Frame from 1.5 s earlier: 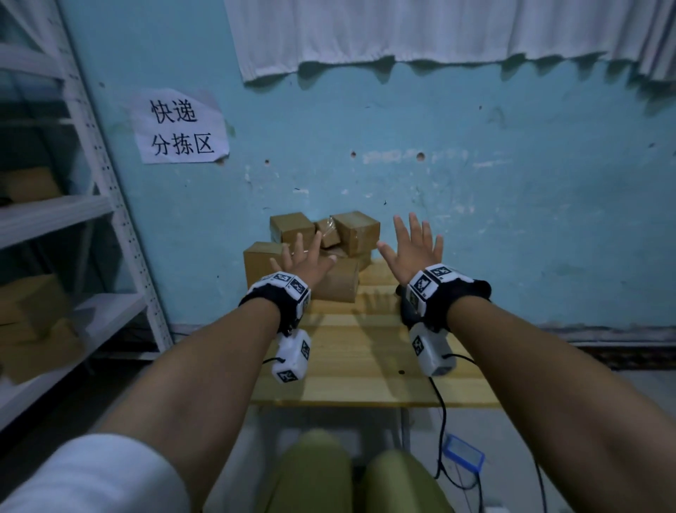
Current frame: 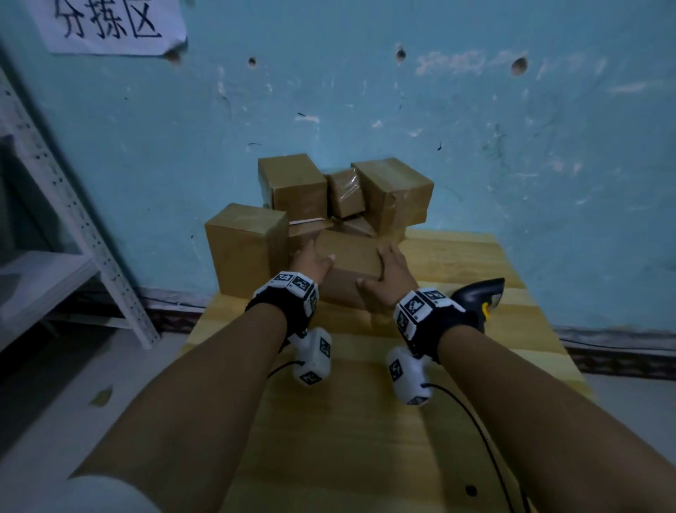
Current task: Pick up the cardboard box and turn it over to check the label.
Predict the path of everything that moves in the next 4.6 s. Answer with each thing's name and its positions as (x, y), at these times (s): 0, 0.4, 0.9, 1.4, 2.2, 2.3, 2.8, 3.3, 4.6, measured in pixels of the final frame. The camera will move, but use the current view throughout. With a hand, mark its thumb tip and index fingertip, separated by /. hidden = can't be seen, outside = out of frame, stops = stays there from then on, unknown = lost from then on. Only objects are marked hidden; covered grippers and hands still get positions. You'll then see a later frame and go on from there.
cardboard box with white label: (348, 269) (358, 301) (364, 337) (359, 339) (356, 298) (361, 299) (350, 298) (366, 314) (372, 295)
left hand: (333, 257)/(313, 242) (340, 292)/(316, 270) (336, 332)/(311, 307) (337, 335)/(313, 308) (332, 318)/(341, 331) (332, 320)/(332, 328) (380, 301)/(326, 300) (343, 296)/(336, 302) (382, 362)/(308, 278)
right hand: (358, 281)/(380, 245) (369, 321)/(392, 279) (378, 374)/(402, 323) (371, 381)/(402, 326) (364, 311)/(401, 288) (364, 318)/(406, 290) (358, 322)/(411, 288) (400, 302)/(397, 309) (355, 332)/(440, 270)

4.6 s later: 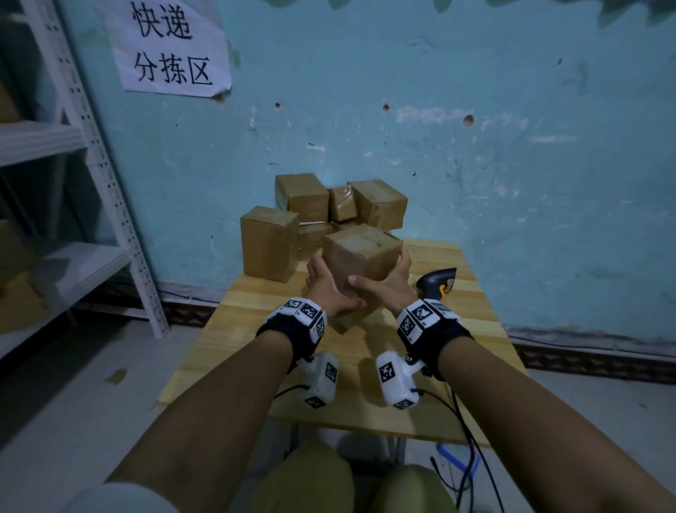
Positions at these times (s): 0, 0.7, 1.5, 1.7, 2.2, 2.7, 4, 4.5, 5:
cardboard box with white label: (359, 267) (358, 276) (360, 286) (361, 288) (363, 283) (361, 277) (367, 272) (372, 267) (362, 269)
left hand: (364, 301)/(318, 251) (338, 256)/(324, 250) (364, 282)/(328, 262) (371, 284)/(332, 262) (363, 301)/(312, 247) (371, 294)/(319, 248) (370, 293)/(341, 260) (381, 303)/(331, 241) (348, 273)/(328, 254)
right hand: (347, 281)/(403, 249) (374, 265)/(391, 262) (383, 261)/(397, 259) (381, 266)/(400, 254) (370, 279)/(397, 254) (368, 254)/(395, 257) (369, 264)/(380, 271) (361, 274)/(404, 265) (383, 262)/(369, 277)

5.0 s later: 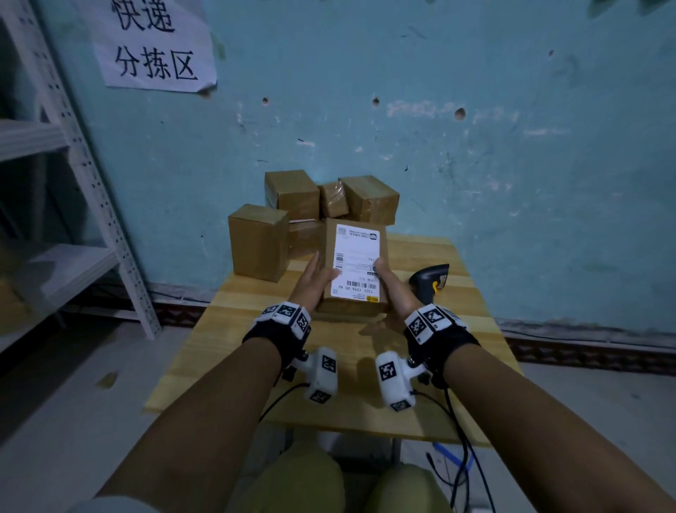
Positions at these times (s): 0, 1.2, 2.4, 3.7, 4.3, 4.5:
cardboard box with white label: (353, 268) (353, 280) (365, 261) (363, 258) (355, 271) (352, 276)
left hand: (338, 272)/(318, 253) (336, 262)/(328, 247) (342, 266)/(303, 240) (339, 269)/(324, 263) (340, 281)/(327, 258) (339, 286)/(330, 263)
right hand: (373, 260)/(360, 275) (370, 278)/(376, 259) (376, 273)/(379, 269) (365, 276)/(380, 261) (367, 286)/(379, 255) (365, 288)/(377, 259)

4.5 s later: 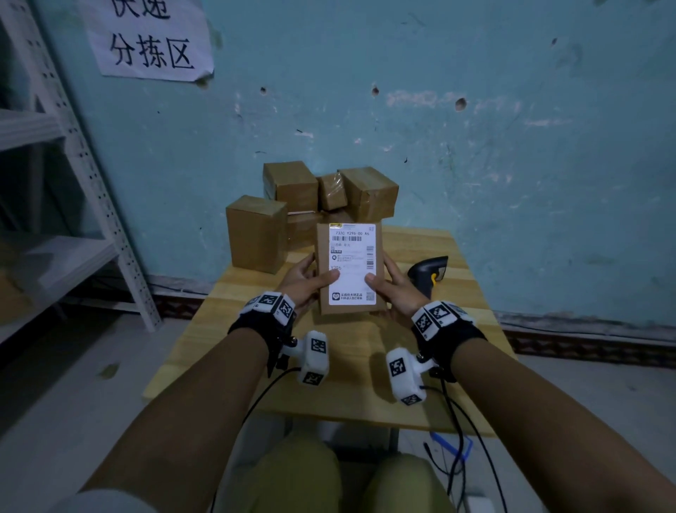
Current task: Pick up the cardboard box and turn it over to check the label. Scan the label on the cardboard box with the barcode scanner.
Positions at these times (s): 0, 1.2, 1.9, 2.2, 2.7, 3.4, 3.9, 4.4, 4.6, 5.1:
cardboard box with white label: (350, 268) (333, 286) (330, 280) (333, 279) (330, 281) (327, 284) (324, 282) stops
black barcode scanner: (427, 275) (427, 275) (423, 278) (419, 277) (424, 296) (430, 291) (405, 296) (397, 293) (395, 295) (388, 301)
left hand: (336, 277)/(327, 255) (334, 314)/(327, 297) (327, 305)/(328, 291) (324, 307)/(323, 293) (328, 300)/(321, 290) (325, 305)/(312, 294) (328, 305)/(303, 296) stops
right hand: (363, 279)/(375, 250) (347, 289)/(359, 273) (406, 301)/(437, 278) (421, 302)/(439, 281) (409, 299)/(416, 295) (411, 295)/(414, 290) (381, 274)/(376, 280) (407, 248)/(381, 303) (406, 249)/(378, 300) (400, 249)/(372, 310)

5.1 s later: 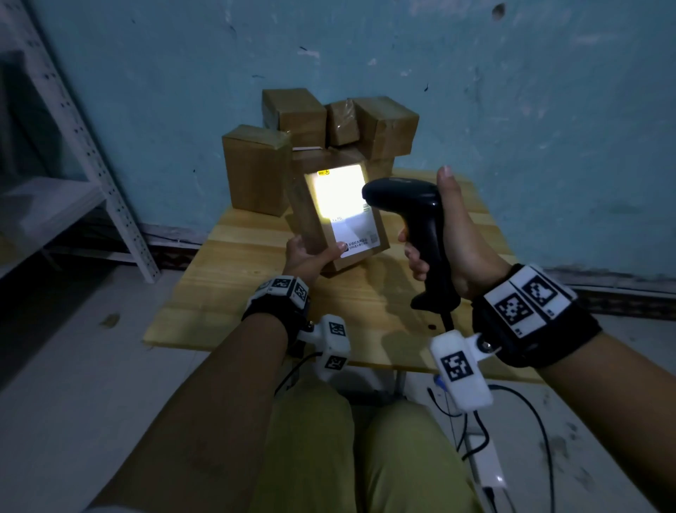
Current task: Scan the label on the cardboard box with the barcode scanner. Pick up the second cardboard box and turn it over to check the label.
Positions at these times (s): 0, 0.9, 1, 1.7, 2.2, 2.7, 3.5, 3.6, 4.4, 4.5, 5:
cardboard box with white label: (338, 216) (338, 216) (339, 216) (374, 215) (473, 211) (481, 215) stops
black barcode scanner: (421, 233) (425, 235) (425, 236) (458, 230) (539, 213) (539, 210) (406, 232) (405, 234) (402, 237) (401, 236) (400, 219)
plain cardboard box: (257, 169) (257, 169) (257, 169) (257, 169) (257, 169) (257, 169) (257, 169) (257, 169) (263, 166) (271, 172) (304, 199)
left hand: (347, 245)/(310, 237) (347, 241)/(308, 237) (348, 237)/(312, 238) (389, 219)/(363, 230) (475, 199)/(461, 224) (475, 197)/(459, 226) (298, 225)/(302, 224) (288, 211)/(264, 201) (287, 167)/(222, 152) (295, 171)/(227, 151) (328, 193)/(254, 172)
right hand: (441, 166)/(404, 241) (441, 171)/(403, 233) (441, 171)/(402, 226) (464, 174)/(422, 210) (531, 174)/(512, 214) (532, 176)/(520, 213) (388, 238)/(389, 243) (391, 238)/(393, 241) (388, 239)/(391, 242) (388, 239)/(391, 242) (383, 217)/(377, 220)

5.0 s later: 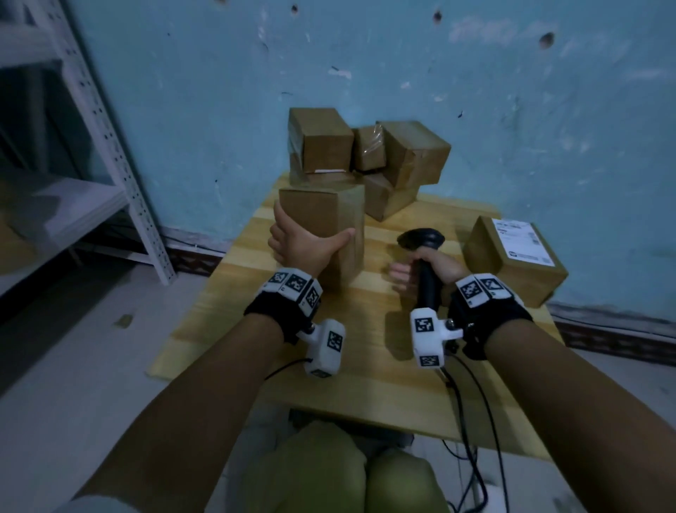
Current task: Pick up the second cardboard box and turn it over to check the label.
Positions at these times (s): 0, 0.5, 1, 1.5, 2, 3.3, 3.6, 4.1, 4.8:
black barcode scanner: (425, 269) (412, 262) (413, 264) (418, 264) (418, 269) (411, 272) (413, 276) (422, 277) (430, 268)
plain cardboard box: (323, 231) (355, 253) (358, 248) (353, 243) (353, 248) (358, 243) (357, 247) (367, 237) (377, 248)
left hand: (350, 230)/(274, 202) (346, 241)/(329, 233) (331, 232)/(338, 236) (325, 232)/(333, 247) (330, 231)/(329, 240) (344, 212)/(328, 218) (344, 214)/(328, 224) (358, 227)/(330, 219) (387, 271)/(331, 198)
right hand: (405, 258)/(400, 261) (386, 245)/(388, 256) (392, 249)/(391, 255) (391, 250)/(398, 257) (390, 256)/(395, 262) (392, 245)/(385, 257) (391, 253)/(385, 263) (402, 260)/(401, 265) (413, 260)/(406, 258)

